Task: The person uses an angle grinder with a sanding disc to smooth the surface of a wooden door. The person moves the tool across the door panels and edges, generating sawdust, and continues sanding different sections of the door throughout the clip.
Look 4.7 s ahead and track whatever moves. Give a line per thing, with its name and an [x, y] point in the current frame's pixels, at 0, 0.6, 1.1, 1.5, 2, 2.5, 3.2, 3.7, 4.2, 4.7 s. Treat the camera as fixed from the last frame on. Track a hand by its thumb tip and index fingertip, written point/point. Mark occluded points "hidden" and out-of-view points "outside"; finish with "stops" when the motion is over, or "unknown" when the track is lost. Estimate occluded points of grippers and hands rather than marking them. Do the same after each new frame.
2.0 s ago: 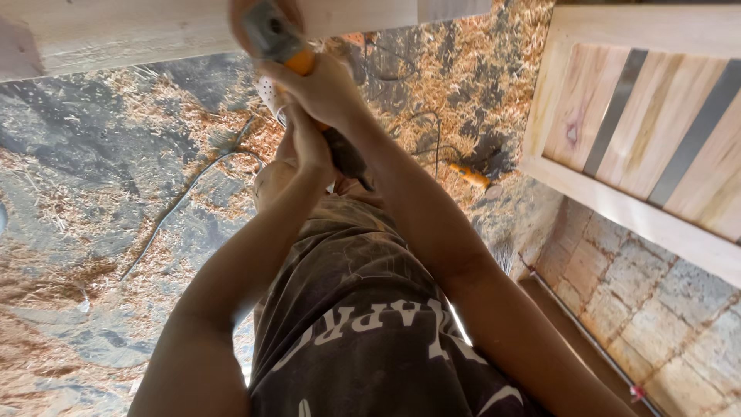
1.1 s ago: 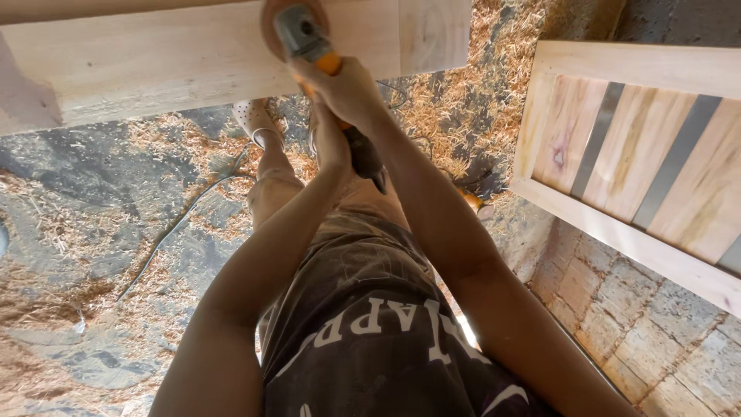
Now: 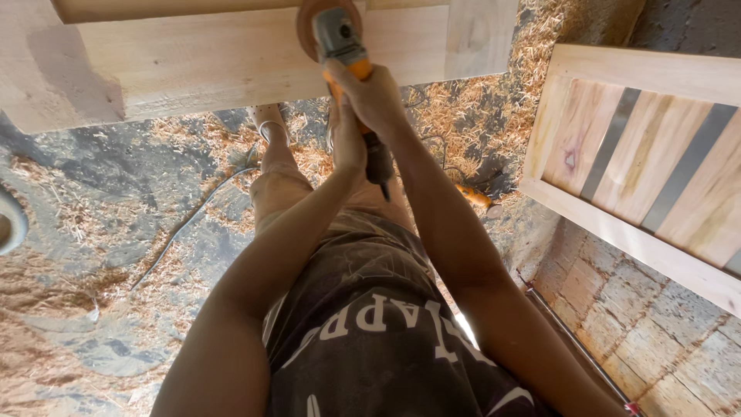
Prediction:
orange and black corded angle grinder: [351, 79] [356, 76] [339, 81] [455, 64] [295, 70] [149, 84] [317, 78] [378, 90] [238, 115] [95, 137]
left hand: [341, 103]/[360, 107] [345, 95]/[367, 106] [333, 107]/[363, 108] [443, 81]/[446, 119] [284, 89]/[324, 110] [139, 114]/[195, 109] [309, 97]/[335, 128] [371, 109]/[382, 143] [228, 136]/[269, 147] [103, 163]/[159, 145]
right hand: [331, 72]/[338, 91] [343, 66]/[348, 86] [322, 84]/[333, 99] [460, 42]/[444, 63] [270, 54]/[282, 77] [84, 84]/[126, 102] [297, 59]/[307, 87] [380, 72]/[371, 87] [207, 103]/[225, 123] [25, 147]/[81, 145]

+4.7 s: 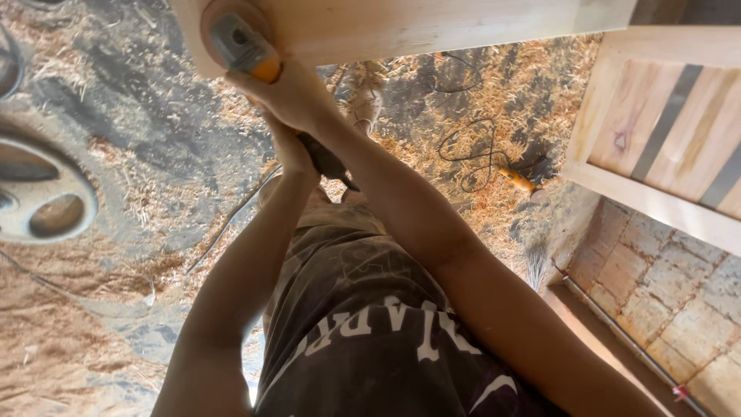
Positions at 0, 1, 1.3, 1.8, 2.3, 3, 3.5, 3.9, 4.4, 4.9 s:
orange and black corded angle grinder: [266, 81] [538, 64] [479, 69] [403, 77] [309, 88] [486, 80] [488, 74] [404, 83] [346, 87] [321, 96]
left hand: [263, 109]/[300, 98] [532, 76]/[528, 109] [469, 86]/[473, 123] [393, 96]/[408, 119] [298, 111]/[333, 115] [477, 99]/[482, 115] [478, 89]/[479, 124] [394, 101]/[416, 119] [338, 112]/[369, 120] [333, 124]/[359, 123]
right hand: [233, 79]/[259, 86] [549, 43]/[524, 64] [480, 52]/[471, 79] [396, 60]/[393, 84] [279, 82]/[295, 100] [487, 66]/[476, 88] [493, 55]/[478, 78] [395, 67]/[393, 85] [325, 83]/[336, 102] [298, 104]/[318, 122]

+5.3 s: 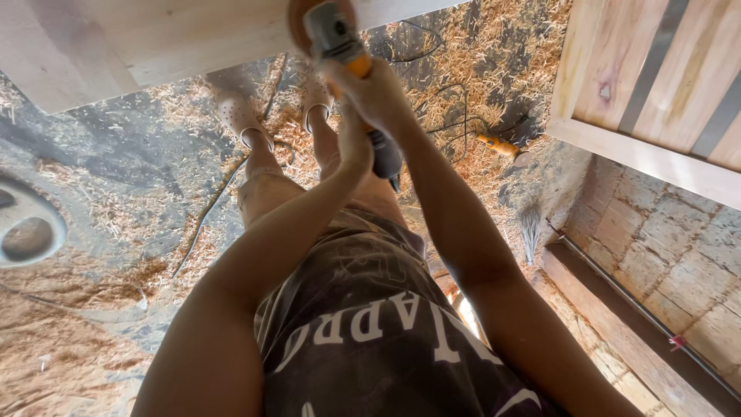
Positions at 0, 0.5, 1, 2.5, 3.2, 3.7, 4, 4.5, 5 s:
orange and black corded angle grinder: [350, 74] [468, 26] [231, 62] [71, 78] [118, 94] [192, 103] [129, 104] [207, 108] [152, 120]
left hand: [350, 101]/[368, 104] [467, 50]/[463, 95] [232, 90]/[285, 98] [71, 107]/[143, 96] [116, 120]/[181, 124] [197, 122]/[238, 140] [123, 128]/[190, 140] [216, 130]/[254, 153] [154, 145]/[202, 147]
right hand: [330, 74]/[338, 86] [484, 2]/[460, 22] [197, 57]/[224, 72] outside/[45, 87] [57, 84]/[104, 100] [144, 94]/[169, 107] [78, 99]/[118, 110] [153, 102]/[174, 121] [106, 122]/[144, 133]

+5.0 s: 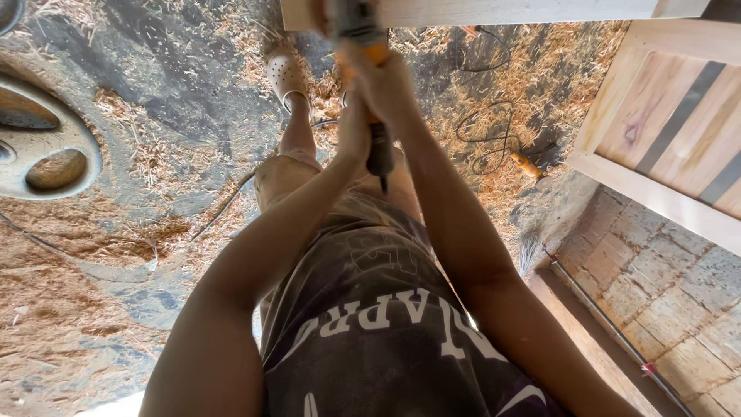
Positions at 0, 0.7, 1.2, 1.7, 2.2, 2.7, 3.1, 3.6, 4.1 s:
orange and black corded angle grinder: [364, 60] [378, 12] [368, 51] [457, 70] [410, 18] [597, 23] [615, 90] [468, 205] [388, 201]
left hand: [352, 85]/[376, 98] [365, 34]/[395, 45] [356, 83]/[381, 89] [441, 94]/[440, 112] [390, 54]/[409, 55] [590, 48]/[562, 84] [561, 148]/[542, 139] [328, 151]/[326, 151] [8, 50]/outside
right hand: [347, 50]/[352, 71] outside/[363, 22] [352, 45]/[358, 65] [462, 50]/[447, 66] [397, 8]/[399, 38] [619, 7]/[576, 25] [641, 107]/[603, 83] [508, 212]/[493, 182] [436, 221]/[419, 180]

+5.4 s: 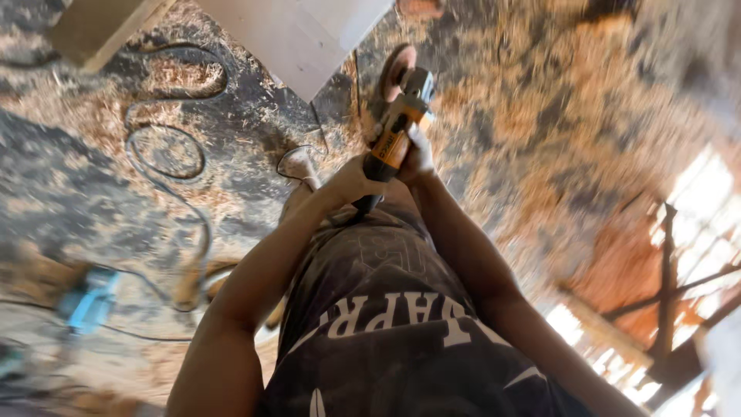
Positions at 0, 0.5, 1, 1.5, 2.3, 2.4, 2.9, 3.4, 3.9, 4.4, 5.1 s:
orange and black corded angle grinder: [396, 130] [377, 100] [358, 125] [456, 16] outside outside outside outside outside outside [241, 110]
left hand: [388, 193]/[385, 171] [427, 133]/[399, 120] [412, 144]/[397, 134] [494, 55]/[474, 46] outside outside [414, 110]/[411, 111] [286, 217]/[283, 222] [253, 212]/[256, 212] [195, 176]/[198, 182] [126, 124]/[140, 117]
right hand: [411, 129]/[388, 119] [371, 120]/[368, 107] [355, 147]/[355, 125] [450, 26]/[447, 14] outside outside outside outside outside outside [234, 98]/[247, 84]

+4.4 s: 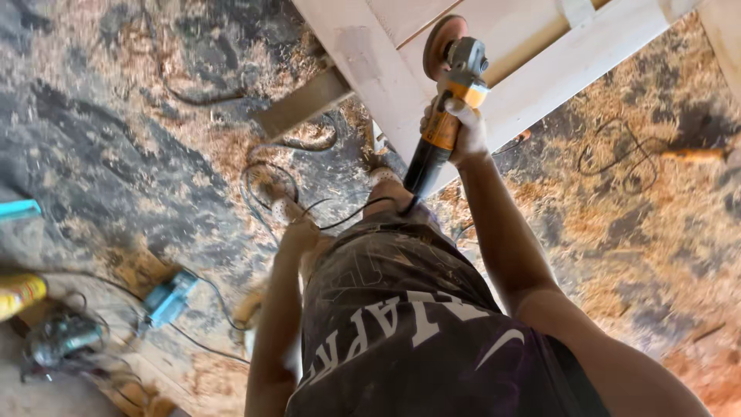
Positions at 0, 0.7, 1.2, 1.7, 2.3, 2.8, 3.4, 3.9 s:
orange and black corded angle grinder: [452, 110] [410, 213] [411, 168] [394, 133] [323, 32] [405, 148] [380, 85] [315, 2]
left hand: [315, 227]/[314, 231] [299, 189]/[304, 182] [376, 168]/[368, 195] [378, 122]/[381, 159] [296, 33]/[317, 63] [389, 144]/[386, 176] [362, 74]/[365, 116] outside/[304, 39]
right hand: [451, 106]/[439, 100] [410, 206]/[418, 194] [403, 155]/[411, 157] [387, 117]/[389, 123] [303, 15]/[319, 36] [397, 128]/[401, 135] [369, 60]/[373, 69] outside

